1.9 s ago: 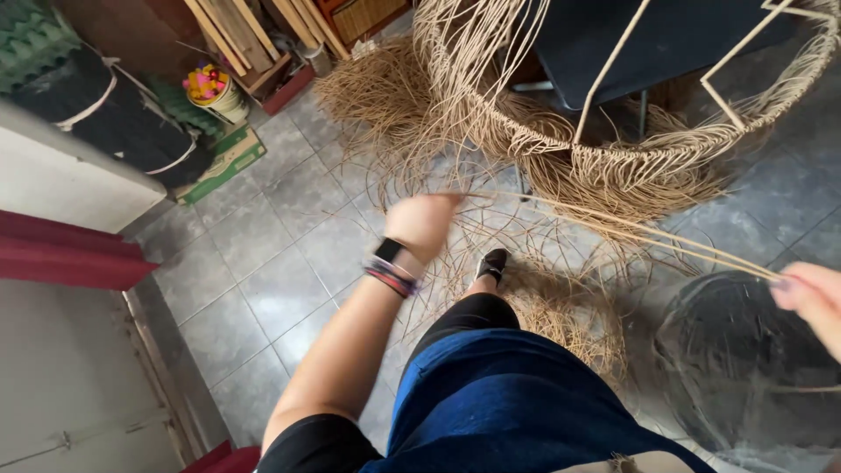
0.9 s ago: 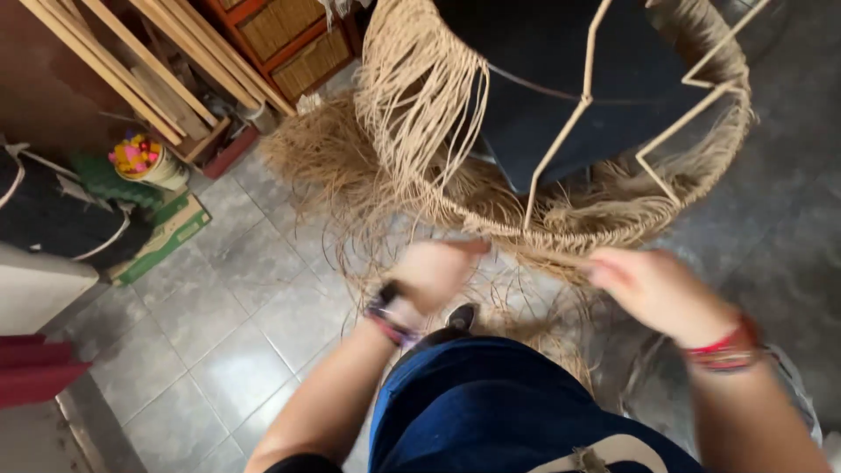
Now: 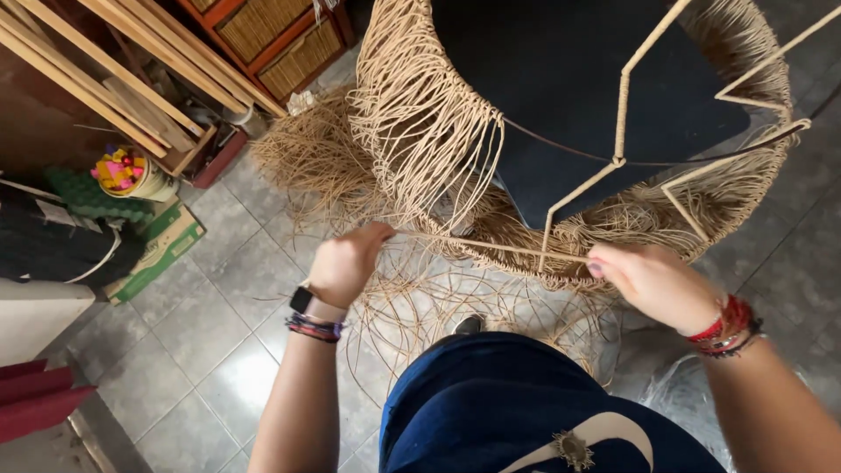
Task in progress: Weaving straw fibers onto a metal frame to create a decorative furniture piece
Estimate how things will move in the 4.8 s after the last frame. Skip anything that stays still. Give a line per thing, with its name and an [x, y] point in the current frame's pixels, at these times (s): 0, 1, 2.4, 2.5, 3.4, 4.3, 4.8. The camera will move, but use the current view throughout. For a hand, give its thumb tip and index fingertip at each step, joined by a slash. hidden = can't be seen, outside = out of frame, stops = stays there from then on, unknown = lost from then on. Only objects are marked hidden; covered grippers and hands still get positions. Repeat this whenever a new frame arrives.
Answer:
long folded straw strand: [493, 246] [527, 102] [543, 176] [539, 176] [525, 174] [517, 178] [513, 172]
left hand: [386, 239]/[398, 233] [522, 193]/[533, 148] [538, 200]/[536, 202] [525, 206]/[523, 220] [530, 226]/[541, 217] [515, 260]/[510, 259] [506, 286]/[506, 286]
right hand: [596, 269]/[594, 273] [564, 117]/[558, 102] [550, 193]/[545, 190] [543, 187]/[540, 184] [529, 180]/[526, 181] [522, 173]/[518, 174] [518, 176]/[513, 176]

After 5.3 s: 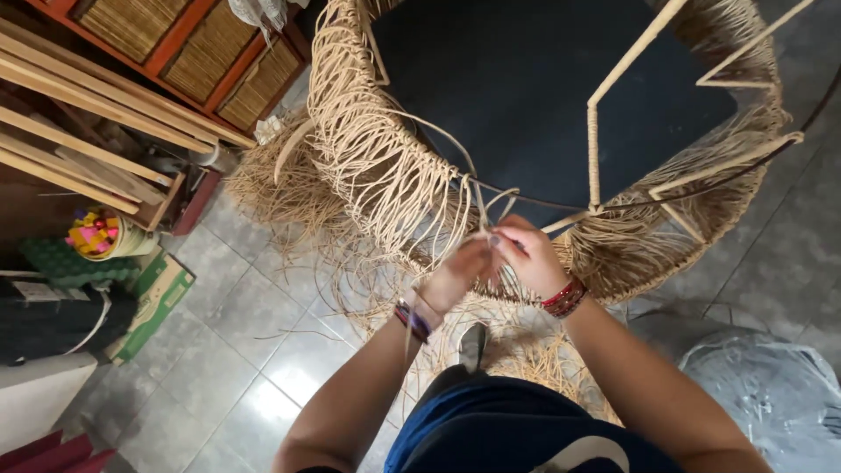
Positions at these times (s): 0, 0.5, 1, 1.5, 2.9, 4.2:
left hand: [489, 275]/[505, 272] [471, 337]/[471, 328] [466, 295]/[472, 287] [462, 183]/[481, 215] [490, 244]/[489, 273] outside/[614, 435]
right hand: [492, 239]/[486, 235] [487, 245]/[483, 240] [487, 247]/[481, 243] [505, 239]/[499, 225] [510, 217]/[512, 204] outside/[754, 465]

